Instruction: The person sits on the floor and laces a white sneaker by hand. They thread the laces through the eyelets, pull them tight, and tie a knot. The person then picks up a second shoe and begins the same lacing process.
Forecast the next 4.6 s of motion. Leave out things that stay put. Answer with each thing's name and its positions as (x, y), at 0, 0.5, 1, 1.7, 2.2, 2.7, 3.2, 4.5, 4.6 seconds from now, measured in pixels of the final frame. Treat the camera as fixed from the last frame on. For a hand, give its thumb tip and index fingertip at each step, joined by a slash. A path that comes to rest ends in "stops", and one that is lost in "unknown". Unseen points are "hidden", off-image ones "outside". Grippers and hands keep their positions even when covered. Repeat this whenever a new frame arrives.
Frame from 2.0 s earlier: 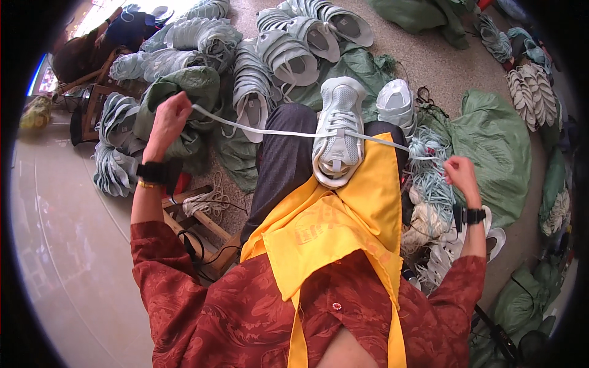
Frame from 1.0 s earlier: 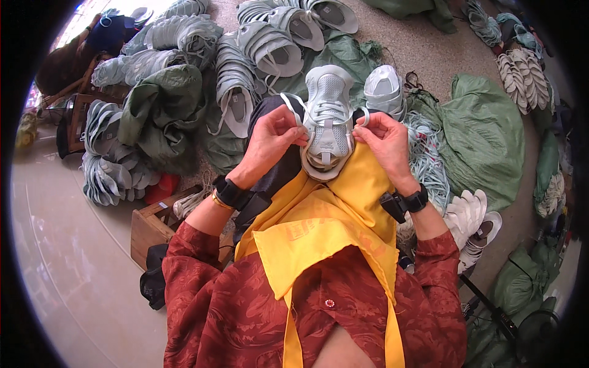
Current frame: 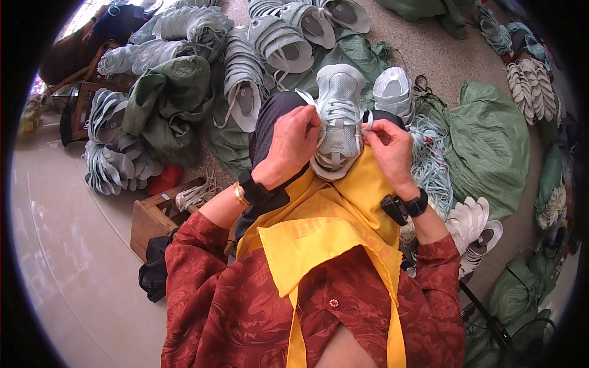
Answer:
white mesh sneaker upper: (338, 121) (337, 120) (340, 119) (339, 118) (338, 117) (336, 107) (338, 120) stops
pale flat shoelace: (338, 111) (337, 110) (338, 110) (337, 110) (334, 102) (330, 100) (345, 121) (336, 126) (335, 127)
left hand: (316, 125)/(312, 123) (317, 127)/(310, 122) (322, 134)/(313, 125) (317, 128)/(313, 119) (319, 115)/(315, 109) (320, 123)/(316, 117) (318, 127)/(310, 126) (280, 136)/(272, 144) (279, 134)/(268, 139)
right hand: (365, 129)/(365, 126) (359, 140)/(367, 130) (363, 134)/(368, 128) (366, 137)/(363, 130) (354, 118)/(357, 116) (329, 120)/(333, 116) (423, 135)/(422, 140) (428, 173)/(428, 182) (414, 170)/(414, 174)

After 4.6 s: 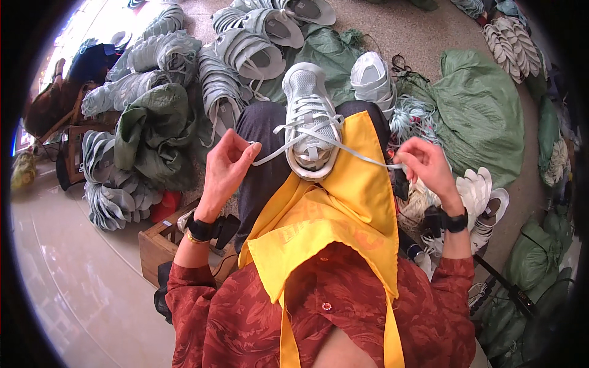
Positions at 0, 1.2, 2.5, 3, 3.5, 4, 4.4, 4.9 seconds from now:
left hand: (255, 145)/(247, 152) (287, 126)/(281, 135) (283, 141)/(268, 127) (279, 142)/(267, 130) (274, 140)/(258, 139) (256, 151)/(240, 152) (253, 153)/(245, 153) (218, 168)/(215, 164)
right hand: (400, 154)/(402, 158) (335, 114)/(339, 113) (354, 100)/(349, 93) (356, 113)/(354, 101) (342, 145)/(346, 138) (371, 140)/(374, 134) (380, 137)/(379, 131) (420, 144)/(418, 139)

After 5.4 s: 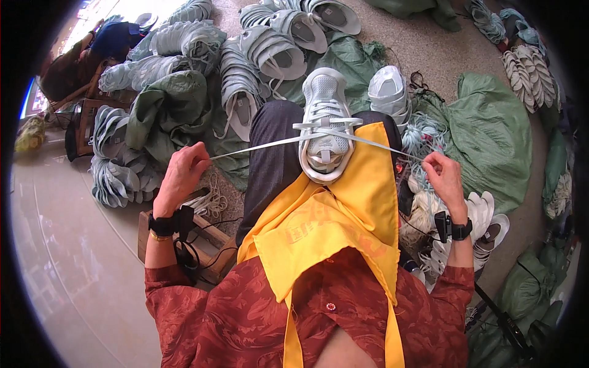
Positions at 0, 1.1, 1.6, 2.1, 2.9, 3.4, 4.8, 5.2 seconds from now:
pale flat shoelace: (327, 129) (327, 115) (326, 116) (324, 114) (324, 113) (324, 113) (322, 111) (324, 120)
left hand: (206, 163)/(202, 159) (296, 139)/(291, 140) (298, 137)/(295, 138) (298, 132)/(295, 132) (304, 135)/(298, 134) (302, 132)/(296, 132) (307, 139)/(299, 137) (308, 139)/(299, 137)
right hand: (425, 163)/(427, 164) (362, 130)/(365, 128) (354, 133)/(361, 132) (354, 139)/(360, 131) (356, 140)/(359, 134) (360, 142)/(356, 132) (321, 143)/(322, 141) (346, 187)/(351, 185)

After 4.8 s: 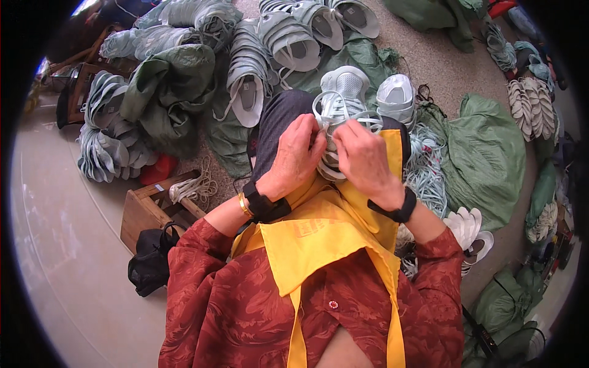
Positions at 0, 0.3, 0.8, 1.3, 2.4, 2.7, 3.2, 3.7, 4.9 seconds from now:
white mesh sneaker upper: (342, 115) (343, 122) (344, 122) (345, 120) (322, 66) (339, 39) (356, 22) (314, 11) (329, 118)
white mesh sneaker upper: hidden hidden hidden hidden (341, 117) (341, 116) (341, 131) (467, 127) (364, 121)
pale flat shoelace: (342, 109) (344, 119) (345, 117) (345, 107) (289, 43) outside outside outside (325, 107)
left hand: (322, 134)/(315, 131) (324, 134)/(315, 131) (322, 135)/(314, 132) (340, 180)/(338, 162) (314, 102)/(297, 89) (333, 71)/(305, 60) (356, 37)/(324, 32) (295, 15)/(286, 9) (335, 165)/(341, 151)
right hand: (337, 141)/(338, 139) (357, 188)/(362, 187) (366, 151)/(373, 148) (367, 131)/(374, 132) (351, 155)/(352, 142) (348, 156)/(350, 141) (362, 170)/(368, 151) (499, 177)/(488, 171) (373, 187)/(382, 172)

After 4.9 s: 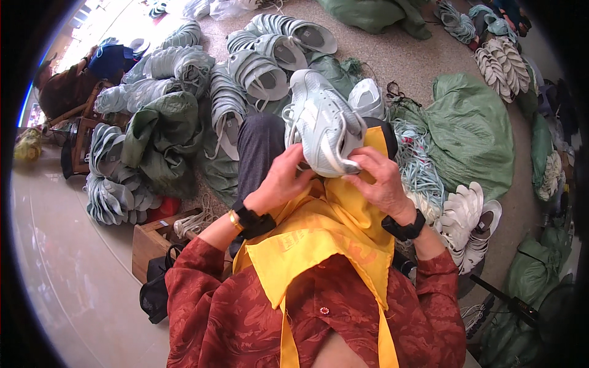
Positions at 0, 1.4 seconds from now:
white mesh sneaker upper: (294, 129) (296, 141)
left hand: (310, 169)/(311, 155) (296, 158)/(293, 142)
right hand: (348, 179)/(351, 163) (322, 180)/(323, 172)

